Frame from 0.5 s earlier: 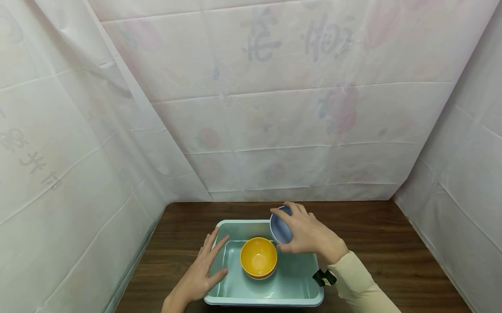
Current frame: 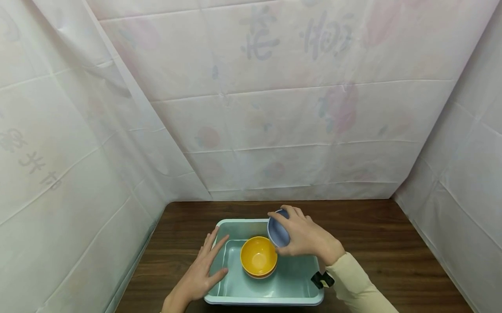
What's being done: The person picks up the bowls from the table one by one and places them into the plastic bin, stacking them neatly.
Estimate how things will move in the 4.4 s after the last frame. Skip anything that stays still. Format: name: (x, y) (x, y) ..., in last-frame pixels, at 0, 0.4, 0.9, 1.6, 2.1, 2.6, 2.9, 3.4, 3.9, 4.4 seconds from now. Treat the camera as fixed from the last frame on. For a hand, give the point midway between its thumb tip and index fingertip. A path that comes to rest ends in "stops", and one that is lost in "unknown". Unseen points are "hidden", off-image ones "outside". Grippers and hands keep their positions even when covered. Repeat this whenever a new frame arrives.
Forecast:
blue bowl: (281, 229) (278, 233) (273, 239) (267, 242) (262, 246) (257, 250) (255, 253) stops
right hand: (264, 233) (263, 238) (258, 244) (250, 248) (245, 251) (239, 258) (238, 260) stops

